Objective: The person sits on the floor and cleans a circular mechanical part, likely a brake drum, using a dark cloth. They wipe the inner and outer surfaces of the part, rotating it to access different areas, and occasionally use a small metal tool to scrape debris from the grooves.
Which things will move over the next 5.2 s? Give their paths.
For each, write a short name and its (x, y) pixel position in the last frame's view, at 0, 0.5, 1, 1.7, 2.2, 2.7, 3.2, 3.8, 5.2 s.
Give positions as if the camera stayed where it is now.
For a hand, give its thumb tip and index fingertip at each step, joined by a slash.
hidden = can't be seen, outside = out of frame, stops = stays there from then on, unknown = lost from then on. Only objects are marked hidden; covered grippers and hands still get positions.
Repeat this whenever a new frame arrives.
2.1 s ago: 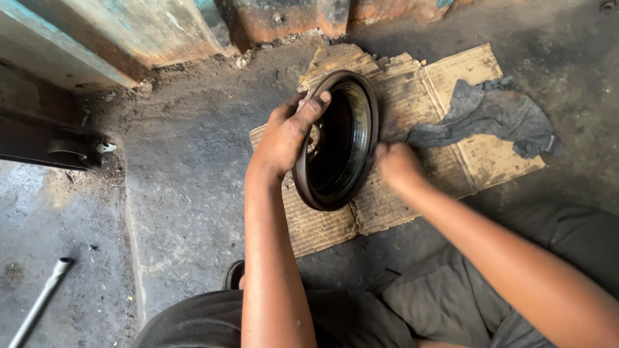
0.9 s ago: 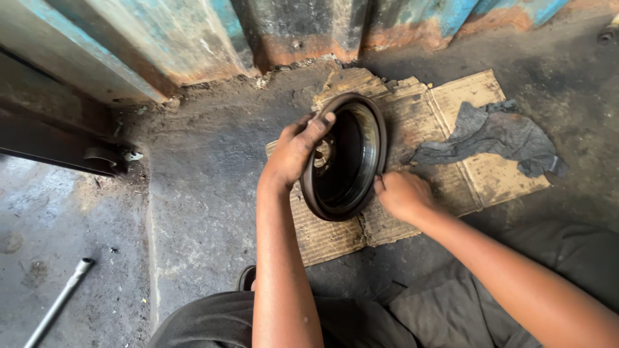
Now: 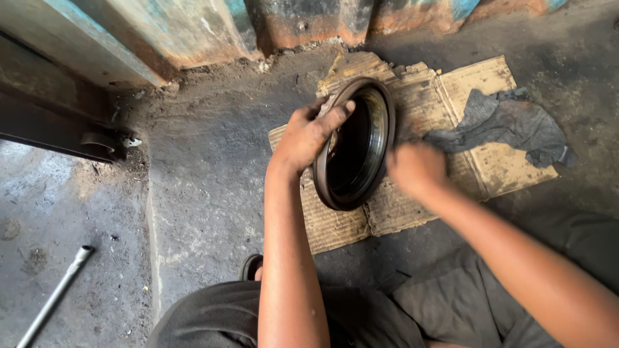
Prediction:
round metal brake drum: (355, 144) (355, 150) (357, 144) (361, 139) (364, 138) (361, 142) (355, 143) (388, 149) (373, 143)
small dark sandpaper piece: hidden hidden hidden hidden hidden hidden (417, 135) (448, 104) (443, 74)
left hand: (349, 108)/(325, 103) (352, 109)/(326, 105) (349, 106)/(325, 104) (357, 91)/(325, 97) (366, 91)/(326, 102) (353, 91)/(315, 103) (335, 91)/(316, 103) (408, 136)/(389, 104) (402, 129)/(352, 98)
right hand: (388, 156)/(401, 172) (386, 161)/(400, 176) (383, 173)/(395, 190) (385, 169)/(393, 179) (382, 178)/(382, 189) (396, 153)/(398, 165) (411, 134)/(422, 149) (446, 111)/(439, 103) (438, 79)/(432, 84)

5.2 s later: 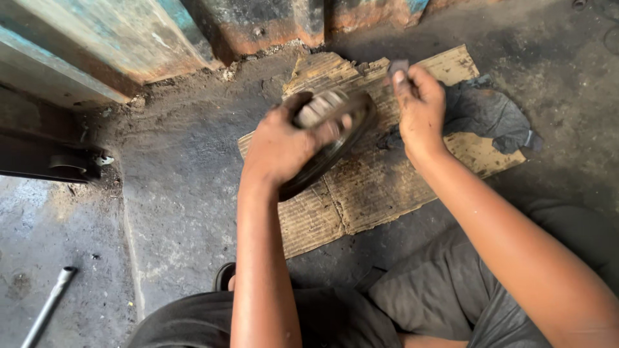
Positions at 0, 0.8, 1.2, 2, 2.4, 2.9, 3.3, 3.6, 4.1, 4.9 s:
round metal brake drum: (327, 143) (319, 144) (320, 140) (325, 137) (327, 129) (327, 135) (331, 135) (328, 128) (330, 141) (329, 143)
small dark sandpaper piece: (399, 70) (362, 125) (365, 117) (373, 120) (363, 138) hidden hidden hidden hidden hidden
left hand: (349, 128)/(306, 100) (334, 119)/(295, 96) (335, 117)/(296, 93) (341, 116)/(305, 87) (346, 120)/(312, 91) (350, 121)/(315, 88) (350, 119)/(315, 90) (351, 117)/(314, 86) (352, 117)/(313, 89) (350, 125)/(310, 96)
right hand: (394, 75)/(390, 80) (357, 130)/(362, 123) (362, 124)/(364, 124) (364, 126)/(368, 124) (361, 144)/(362, 139) (361, 144)/(364, 139) (358, 148)/(361, 143) (363, 142)/(367, 135) (361, 130)/(368, 130) (370, 123)/(368, 122)

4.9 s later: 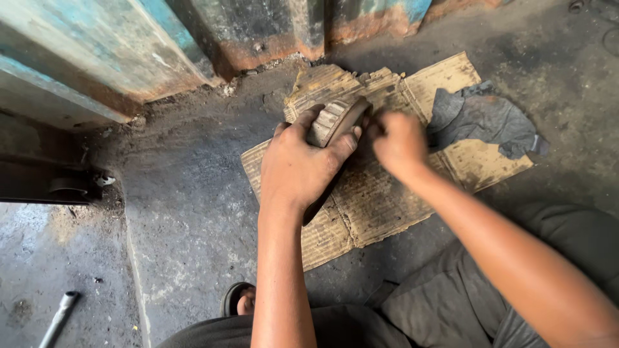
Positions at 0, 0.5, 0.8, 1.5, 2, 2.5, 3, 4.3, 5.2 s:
round metal brake drum: (334, 153) (335, 147) (337, 145) (340, 143) (341, 139) (341, 138) (340, 141) (338, 153) (335, 149)
small dark sandpaper piece: hidden hidden (379, 116) (386, 113) hidden hidden hidden (367, 140) hidden
left hand: (355, 134)/(312, 106) (353, 130)/(312, 101) (357, 131)/(320, 98) (359, 130)/(322, 96) (362, 123)/(325, 90) (365, 128)/(325, 91) (367, 126)/(327, 94) (358, 130)/(318, 102) (357, 136)/(321, 100)
right hand: (372, 128)/(371, 127) (371, 126)/(367, 126) (379, 134)/(375, 129) (383, 119)/(387, 118) (378, 123)/(380, 124) (373, 123)/(380, 123) (381, 115)/(390, 120) (369, 135)/(374, 140) (376, 121)/(382, 125)

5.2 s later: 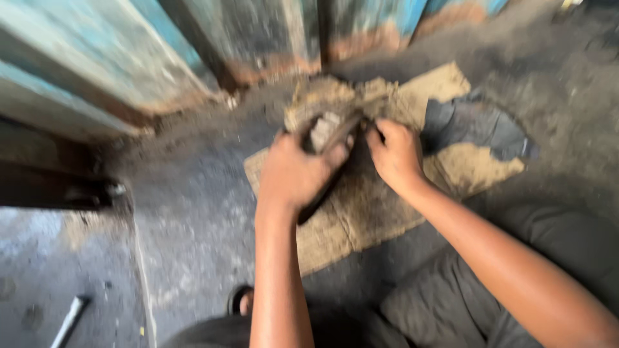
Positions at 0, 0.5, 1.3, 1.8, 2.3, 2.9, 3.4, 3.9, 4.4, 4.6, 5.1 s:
left hand: (346, 150)/(314, 119) (345, 146)/(311, 120) (341, 148)/(307, 120) (343, 150)/(310, 120) (346, 155)/(314, 123) (350, 161)/(316, 121) (347, 156)/(314, 120) (350, 151)/(312, 117) (328, 139)/(294, 113) (329, 141)/(295, 118) (337, 141)/(302, 119)
right hand: (369, 138)/(374, 142) (366, 139)/(374, 142) (371, 132)/(376, 135) (369, 141)/(373, 140) (365, 167)/(369, 165) (375, 151)/(379, 149) (372, 154)/(370, 149) (371, 163)/(368, 159) (352, 176)/(350, 173) (364, 132)/(367, 134) (352, 172)/(357, 170)

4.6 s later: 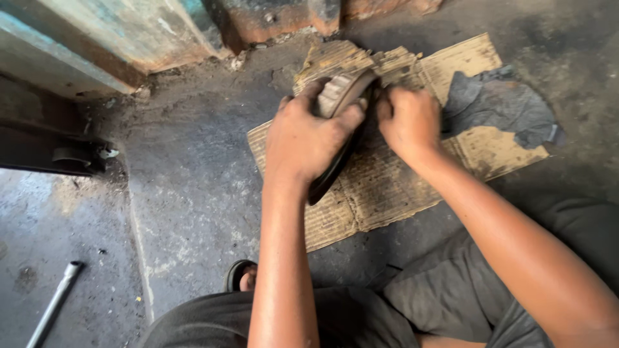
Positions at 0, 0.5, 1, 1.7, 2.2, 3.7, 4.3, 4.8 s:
round metal brake drum: (340, 133) (344, 126) (341, 137) (339, 132) (333, 130) (323, 134) (321, 136) (317, 142)
dark gray cloth rag: (498, 104) (498, 104) (498, 104) (498, 104) (498, 104) (498, 104) (511, 109) (478, 125)
left hand: (356, 110)/(314, 80) (364, 111)/(321, 83) (358, 109)/(316, 83) (355, 107)/(311, 82) (343, 95)/(301, 74) (294, 105)/(294, 94) (295, 103)/(293, 93) (298, 102)/(279, 98)
right hand: (384, 102)/(386, 104) (365, 145)/(370, 144) (372, 134)/(376, 139) (383, 99)/(386, 100) (343, 172)/(350, 172) (412, 152)/(409, 145) (418, 154)/(412, 133) (366, 110)/(365, 103)

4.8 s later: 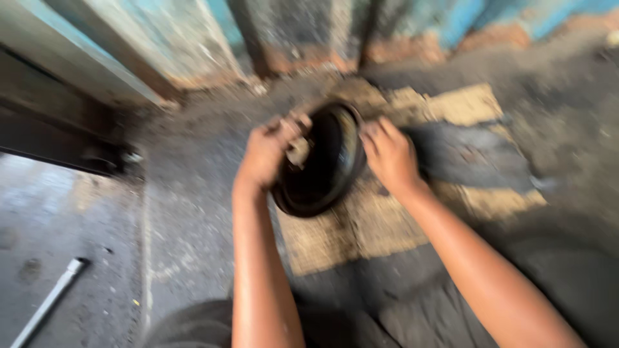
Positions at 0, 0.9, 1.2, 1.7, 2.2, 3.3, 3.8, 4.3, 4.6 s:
round metal brake drum: (317, 158) (320, 153) (323, 155) (325, 154) (326, 158) (328, 162) stops
dark gray cloth rag: (466, 156) (458, 150) (468, 151) (469, 154) (454, 159) (451, 162) (436, 165) stops
left hand: (303, 119)/(287, 114) (313, 111)/(288, 111) (319, 115)/(293, 112) (321, 114)/(293, 111) (327, 113)/(297, 112) (331, 115)/(300, 111) (339, 123)/(306, 112) (334, 118)/(307, 112) (339, 124)/(311, 112)
right hand: (365, 132)/(365, 126) (363, 172)/(357, 164) (363, 137)/(363, 132) (367, 146)/(362, 137) (356, 201)/(356, 181) (361, 168)/(361, 152) (338, 205)/(331, 200) (344, 202)/(341, 193) (337, 200)/(340, 194)

